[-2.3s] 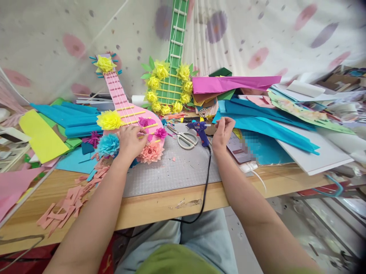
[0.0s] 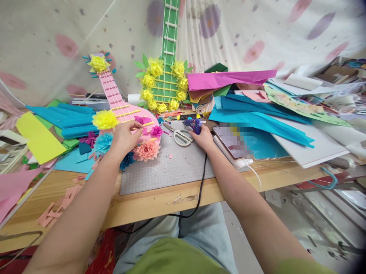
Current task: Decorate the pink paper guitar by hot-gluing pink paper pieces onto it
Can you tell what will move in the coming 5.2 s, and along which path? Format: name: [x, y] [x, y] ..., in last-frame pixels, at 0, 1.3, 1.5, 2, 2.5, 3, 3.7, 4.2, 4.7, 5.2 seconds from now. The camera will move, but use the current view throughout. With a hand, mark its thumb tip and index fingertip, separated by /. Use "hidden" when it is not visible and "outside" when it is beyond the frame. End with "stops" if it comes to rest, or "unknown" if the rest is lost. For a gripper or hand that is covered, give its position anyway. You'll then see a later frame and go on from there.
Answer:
blue hot glue gun: [194, 126] [173, 136] [173, 136] [174, 135] [195, 121] [194, 123] [195, 127] stops
small magenta paper petal: [142, 128] [146, 136] [146, 136] [147, 135] [148, 136] [136, 127] [132, 123] [131, 123] [143, 128] [153, 132]
left hand: [141, 130]/[143, 130] [143, 138]/[143, 138] [143, 138]/[143, 138] [144, 139]/[144, 139] [145, 138]/[146, 137] [137, 128]/[136, 128] [133, 125]/[125, 122] [131, 125]/[124, 122] [142, 131]/[138, 125] [148, 131]/[146, 126]
right hand: [188, 131]/[195, 129] [168, 144]/[168, 138] [168, 143]/[167, 137] [169, 143]/[168, 138] [186, 126]/[187, 129] [189, 129]/[195, 127] [152, 136]/[150, 119] [152, 135]/[146, 120] [157, 134]/[153, 122] [158, 134]/[154, 123]

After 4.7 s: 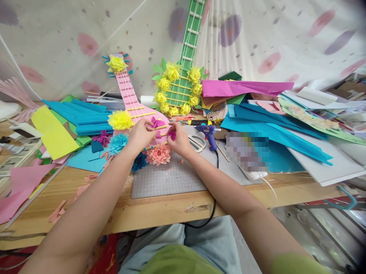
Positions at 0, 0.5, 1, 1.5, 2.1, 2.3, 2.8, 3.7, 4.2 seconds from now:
small magenta paper petal: [157, 130] [166, 135] stops
left hand: [156, 133]/[152, 127] [161, 134]/[159, 128] [162, 133]/[158, 127] [164, 130]/[160, 128] [163, 127]/[162, 130] [162, 128]/[160, 126] [160, 131]/[160, 125] [162, 138]/[164, 126] [160, 137]/[164, 126]

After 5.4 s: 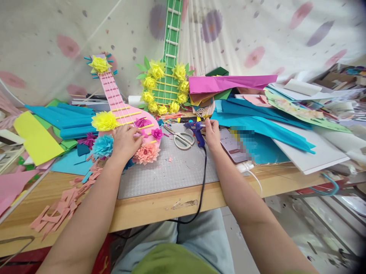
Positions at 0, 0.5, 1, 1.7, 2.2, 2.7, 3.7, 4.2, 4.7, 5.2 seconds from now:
blue hot glue gun: [197, 129] [196, 127] [195, 127] [194, 127] [182, 130] [172, 137] [204, 121] [197, 124] [198, 126] [199, 128]
small magenta paper petal: [144, 134] [144, 134] [142, 134] [139, 135] [144, 139] [146, 138] [145, 136] [151, 132] [160, 135] [168, 138]
left hand: [141, 136]/[141, 134] [142, 137]/[142, 135] [139, 138]/[140, 137] [138, 138]/[138, 140] [141, 141]/[141, 145] [142, 142]/[141, 145] [143, 139]/[140, 143] [150, 133]/[144, 137] [165, 138]/[160, 141] [168, 141]/[164, 144]
right hand: [205, 119]/[205, 124] [190, 127]/[197, 127] [187, 132]/[196, 128] [190, 133]/[194, 133] [177, 135]/[179, 142] [166, 143]/[173, 148] [196, 122]/[196, 129] [192, 128]/[200, 124] [179, 134]/[184, 124] [172, 144]/[176, 135]

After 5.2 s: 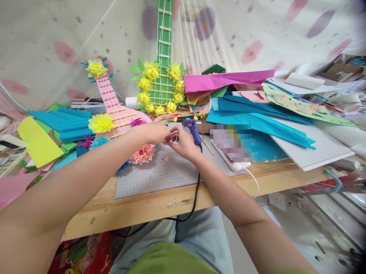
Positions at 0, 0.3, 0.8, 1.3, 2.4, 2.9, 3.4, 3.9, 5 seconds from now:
small magenta paper petal: [163, 138] [168, 139] [169, 139] [173, 136] [157, 132] [156, 133] [155, 134] [155, 135] hidden
left hand: [164, 141]/[160, 143] [168, 137]/[166, 139] [167, 137]/[167, 139] [155, 138]/[161, 139] [150, 143]/[154, 140] [150, 142]/[154, 140] [150, 142]/[154, 140] [150, 142]/[153, 141] [125, 126]/[129, 124]
right hand: [167, 143]/[171, 134] [169, 139]/[176, 132] [169, 139]/[176, 132] [174, 134]/[181, 129] [157, 132]/[164, 127] [156, 132]/[164, 128] [158, 135]/[156, 126] [158, 136]/[154, 127] [177, 117]/[179, 111]

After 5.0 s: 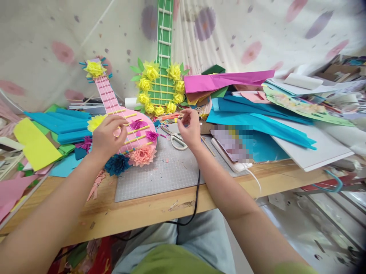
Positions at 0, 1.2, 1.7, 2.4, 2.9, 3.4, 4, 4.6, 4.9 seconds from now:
blue hot glue gun: hidden [193, 126] [191, 126] [185, 118] [164, 137] [163, 138] [163, 137] [185, 121] [191, 124]
left hand: [125, 127]/[129, 125] [138, 133]/[140, 133] [137, 132]/[138, 133] [140, 137]/[137, 133] [135, 139]/[135, 137] [136, 139]/[136, 138] [137, 141]/[138, 139] [137, 140]/[137, 134] [138, 141]/[135, 128]
right hand: [178, 118]/[180, 112] [185, 123]/[193, 122] [183, 132]/[190, 129] [179, 122]/[179, 129] [157, 143]/[157, 139] [156, 145]/[159, 144] [157, 143]/[157, 140] [178, 123]/[180, 128] [187, 127]/[191, 129]

